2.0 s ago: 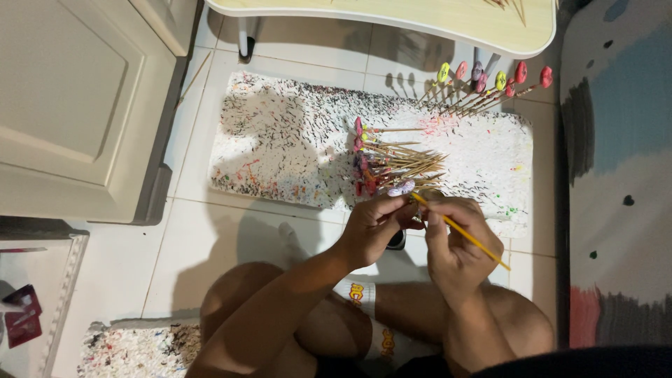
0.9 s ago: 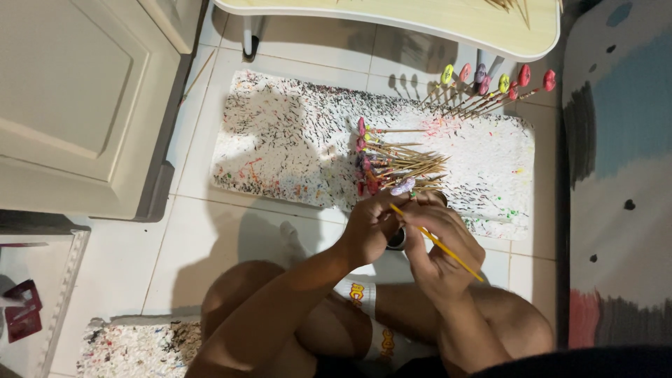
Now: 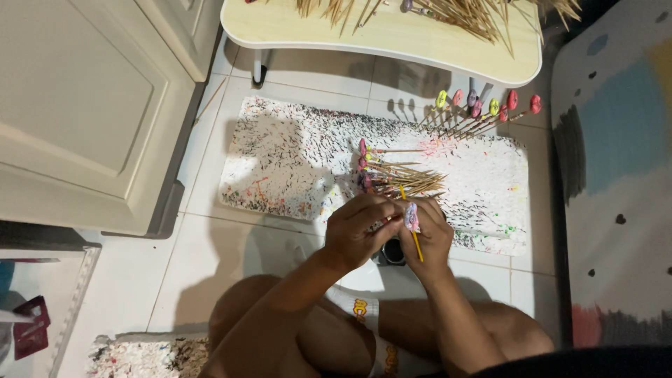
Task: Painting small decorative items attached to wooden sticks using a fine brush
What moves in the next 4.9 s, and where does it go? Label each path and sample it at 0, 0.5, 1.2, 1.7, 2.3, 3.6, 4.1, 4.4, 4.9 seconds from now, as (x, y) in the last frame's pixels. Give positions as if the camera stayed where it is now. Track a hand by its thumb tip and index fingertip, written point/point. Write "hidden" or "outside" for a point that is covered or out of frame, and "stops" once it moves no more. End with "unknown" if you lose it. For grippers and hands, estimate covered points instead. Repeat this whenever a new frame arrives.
yellow fine paintbrush: (413, 231) (458, 193) (452, 156) hidden hidden (445, 164) (324, 247) (225, 362) outside
lavender ornament on wooden stick: (410, 217) (388, 128) (398, 90) (404, 93) (403, 88) (405, 102) stops
left hand: (401, 219)/(399, 210) (386, 143)/(383, 136) (396, 100)/(396, 97) (398, 100)/(400, 96) (400, 100)/(400, 95) (345, 138)/(343, 128) (284, 342)/(277, 314) outside outside
right hand: (396, 216)/(393, 205) (437, 179)/(441, 167) (438, 157)/(446, 139) (423, 152)/(434, 140) (421, 151)/(431, 141) (433, 155)/(428, 144) (306, 248)/(294, 244) (203, 375)/outside outside

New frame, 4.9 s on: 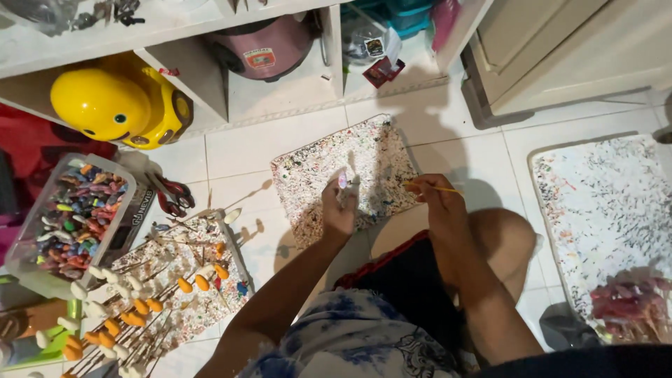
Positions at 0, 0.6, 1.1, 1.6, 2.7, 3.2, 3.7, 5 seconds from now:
yellow fine paintbrush: (433, 187) (506, 205) (642, 298) (655, 370) outside outside outside outside
lavender ornament on wooden stick: (342, 182) (342, 171) (533, 147) outside outside outside outside outside
left hand: (356, 192)/(344, 182) (353, 175)/(358, 168) (514, 167)/(515, 176) outside outside outside outside outside
right hand: (423, 184)/(412, 181) (500, 200)/(491, 195) (645, 292)/(628, 275) (650, 364)/(646, 363) outside outside outside outside

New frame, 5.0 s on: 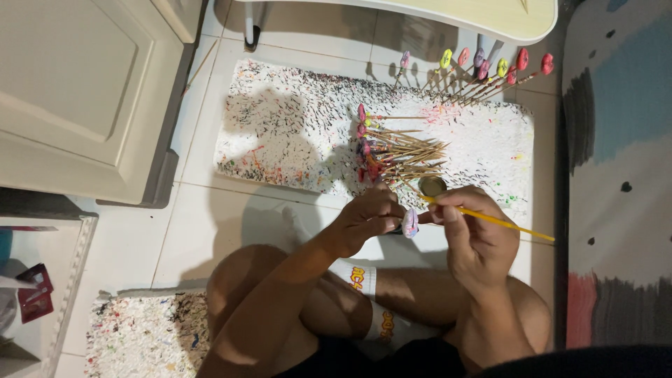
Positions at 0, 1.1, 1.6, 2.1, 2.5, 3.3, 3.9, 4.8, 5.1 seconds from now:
yellow fine paintbrush: (487, 218) (415, 212) (485, 204) (485, 233) (482, 235) (476, 242) (449, 212) (411, 215) (468, 205)
lavender ornament on wooden stick: (410, 223) (391, 184) (395, 193) (408, 210) (409, 215) (408, 213) (381, 156) (365, 145) (380, 161)
left hand: (395, 223)/(409, 224) (376, 190)/(396, 190) (378, 199)/(393, 194) (393, 211)/(411, 207) (394, 214)/(413, 212) (396, 214)/(406, 218) (370, 170)/(386, 177) (358, 172)/(374, 160) (377, 185)/(391, 181)
right hand: (449, 210)/(440, 207) (410, 220)/(408, 213) (464, 199)/(461, 199) (441, 223)/(439, 220) (439, 223)/(436, 224) (436, 229)/(432, 233) (439, 213)/(430, 208) (408, 223)/(403, 215) (464, 201)/(456, 199)

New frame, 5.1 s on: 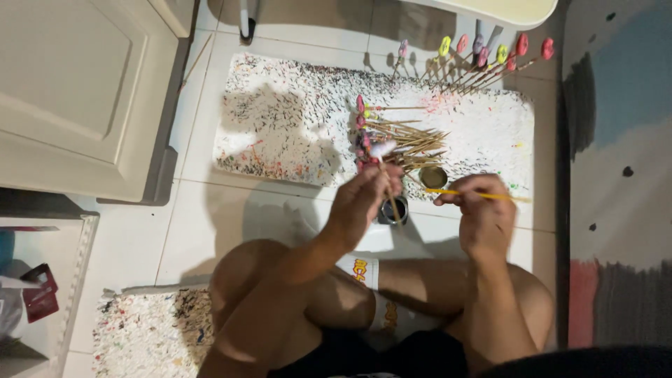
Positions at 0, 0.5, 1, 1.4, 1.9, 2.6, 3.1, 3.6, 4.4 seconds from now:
yellow fine paintbrush: (475, 194) (472, 217) (475, 210) (487, 195) (419, 203) (493, 203) (474, 217) (464, 224) (421, 204)
lavender ornament on wooden stick: (382, 152) (408, 182) (408, 183) (395, 165) (375, 154) (404, 168) (410, 181) (410, 182) (369, 157)
left hand: (380, 177)/(395, 172) (419, 207)/(432, 199) (423, 209)/(435, 205) (393, 186)/(409, 187) (367, 177)/(385, 173) (402, 191)/(419, 192) (410, 201)/(423, 204) (414, 205)/(426, 204) (360, 171)/(372, 160)
right hand: (470, 190)/(462, 189) (442, 203)/(443, 200) (450, 195)/(447, 195) (479, 183)/(471, 182) (415, 209)/(414, 204) (479, 196)/(472, 188) (448, 205)/(445, 199) (435, 208)/(434, 205) (416, 209)/(414, 205)

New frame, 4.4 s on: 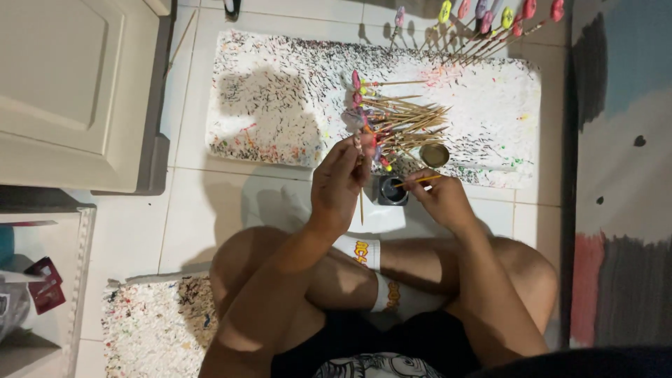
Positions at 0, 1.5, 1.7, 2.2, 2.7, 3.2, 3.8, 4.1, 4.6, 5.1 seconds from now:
yellow fine paintbrush: (417, 181) (445, 187) (454, 183) (439, 171) (415, 180) (486, 185) (456, 195) (449, 201) (487, 208) (492, 142)
lavender ornament on wooden stick: (361, 132) (389, 152) (391, 155) (362, 127) (363, 124) (391, 144) (397, 159) (396, 158) (390, 145) (367, 121)
left hand: (351, 148)/(364, 136) (406, 175)/(414, 165) (408, 176)/(417, 161) (365, 149)/(380, 143) (363, 149)/(379, 134) (401, 160)/(416, 154) (409, 178)/(417, 174) (407, 180)/(416, 175) (382, 165)/(403, 160) (364, 151)/(370, 142)
right hand: (412, 186)/(409, 182) (419, 171)/(419, 169) (431, 166)/(427, 162) (424, 172)/(421, 172) (410, 186)/(407, 179) (477, 178)/(465, 166) (432, 180)/(429, 177) (422, 185)/(420, 181) (475, 199)/(455, 190) (490, 145)/(485, 133)

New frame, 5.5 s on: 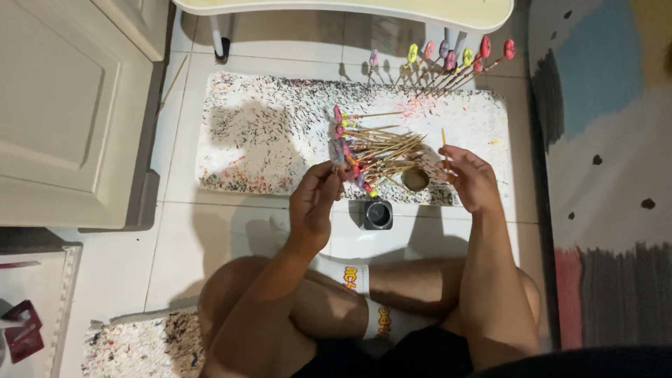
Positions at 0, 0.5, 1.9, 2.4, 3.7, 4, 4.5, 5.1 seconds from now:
yellow fine paintbrush: (444, 149) (439, 160) (463, 217) (453, 235) (449, 237) (445, 238) stops
lavender ornament on wooden stick: (339, 154) (340, 153) (369, 215) (374, 222) stops
left hand: (335, 180)/(343, 168) (338, 180)/(347, 167) (354, 218)/(368, 223) (359, 227)/(369, 232) (358, 231)/(370, 227) stops
right hand: (455, 156)/(446, 148) (439, 163)/(439, 160) (451, 214)/(434, 214) (424, 235)/(415, 231) (417, 231)/(408, 231) (412, 232)/(403, 234) stops

